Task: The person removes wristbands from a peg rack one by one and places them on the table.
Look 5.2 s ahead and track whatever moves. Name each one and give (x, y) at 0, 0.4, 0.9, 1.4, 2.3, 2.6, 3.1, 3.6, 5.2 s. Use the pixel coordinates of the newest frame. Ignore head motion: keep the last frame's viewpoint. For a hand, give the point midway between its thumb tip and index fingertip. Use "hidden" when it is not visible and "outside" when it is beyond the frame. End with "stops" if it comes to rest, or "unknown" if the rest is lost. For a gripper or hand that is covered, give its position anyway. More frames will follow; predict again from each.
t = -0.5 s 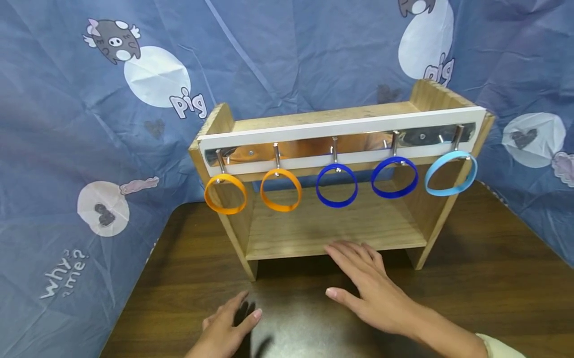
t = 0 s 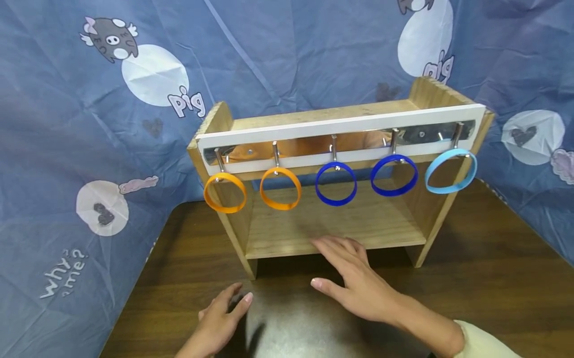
orange silicone wristband: (225, 193) (225, 193) (225, 193) (225, 193) (225, 193) (225, 193) (225, 193) (227, 195) (212, 222)
left hand: (246, 281) (237, 263) (233, 246) (232, 240) stops
right hand: (306, 256) (301, 253) (291, 249) (289, 247) (264, 235) (252, 228) (240, 212) (236, 205) (225, 223)

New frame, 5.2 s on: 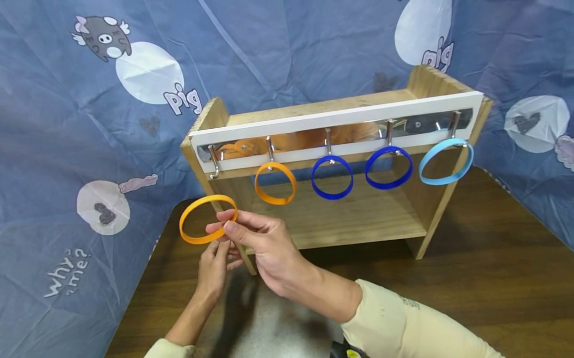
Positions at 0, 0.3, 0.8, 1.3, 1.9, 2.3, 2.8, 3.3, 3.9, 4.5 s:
orange silicone wristband: (208, 220) (222, 232) (246, 239) (259, 249) (264, 265) (268, 272) (268, 288) (273, 303) (279, 311) (280, 309)
right hand: (221, 220) (234, 227) (255, 233) (266, 243) (270, 257) (273, 264) (273, 278) (275, 292) (281, 299) (281, 295)

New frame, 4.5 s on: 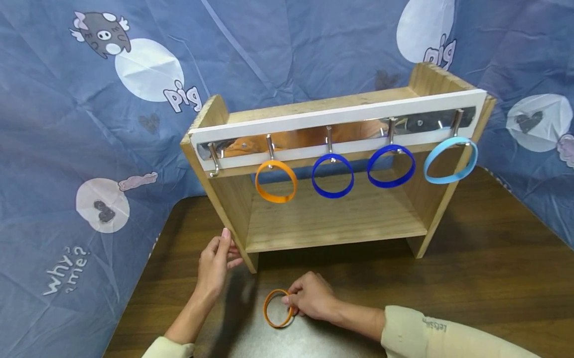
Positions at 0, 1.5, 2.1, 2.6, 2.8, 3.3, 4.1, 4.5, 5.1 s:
right hand: (281, 294) (279, 281) (273, 273) (274, 264) (273, 257) (278, 236) (278, 203) (280, 195) (280, 195)

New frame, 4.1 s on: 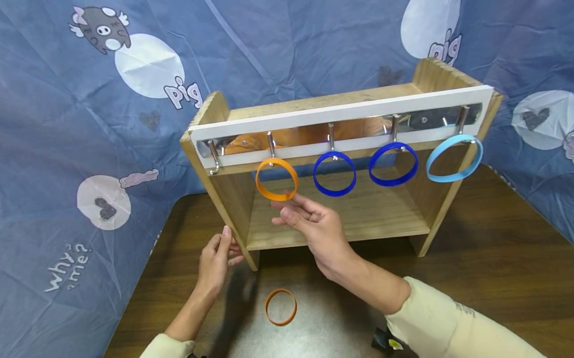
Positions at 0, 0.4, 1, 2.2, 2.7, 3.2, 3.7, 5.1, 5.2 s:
orange silicone wristband: (277, 180) (277, 180) (277, 182) (272, 187) (274, 200) (278, 228) (288, 246) (313, 293) (314, 293)
right hand: (279, 201) (281, 194) (281, 194) (281, 197) (285, 202) (291, 225) (297, 240) (315, 281) (316, 282)

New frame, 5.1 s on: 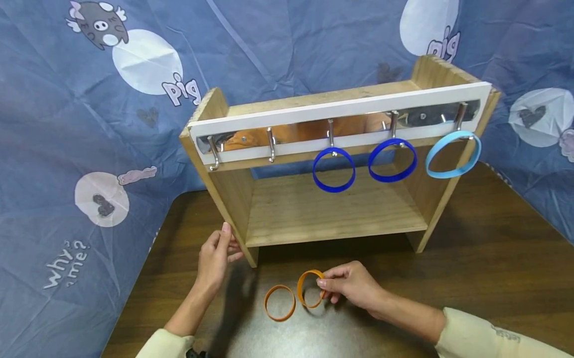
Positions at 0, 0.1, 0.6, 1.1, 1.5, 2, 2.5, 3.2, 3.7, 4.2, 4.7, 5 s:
right hand: (314, 277) (315, 279) (319, 284) (317, 282) (322, 273) (323, 255) (332, 224) (333, 188) (330, 185) (329, 185) (332, 178) (336, 184)

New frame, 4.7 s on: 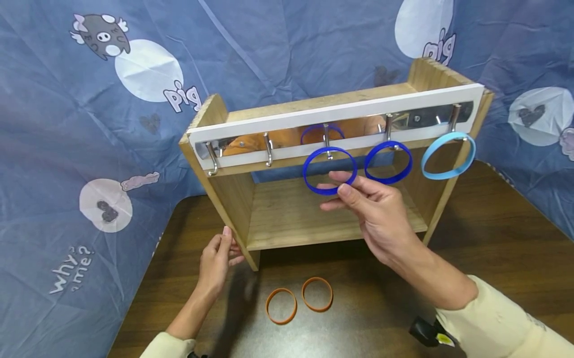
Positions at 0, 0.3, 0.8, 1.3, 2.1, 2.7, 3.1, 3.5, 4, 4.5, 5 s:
dark blue silicone wristband: (330, 171) (333, 177) (335, 201) (332, 232) (334, 261) (343, 278) (347, 285) (353, 293) stops
right hand: (329, 181) (333, 186) (338, 208) (337, 235) (341, 257) (347, 272) (349, 277) (351, 286) (352, 283) (355, 274) (363, 245)

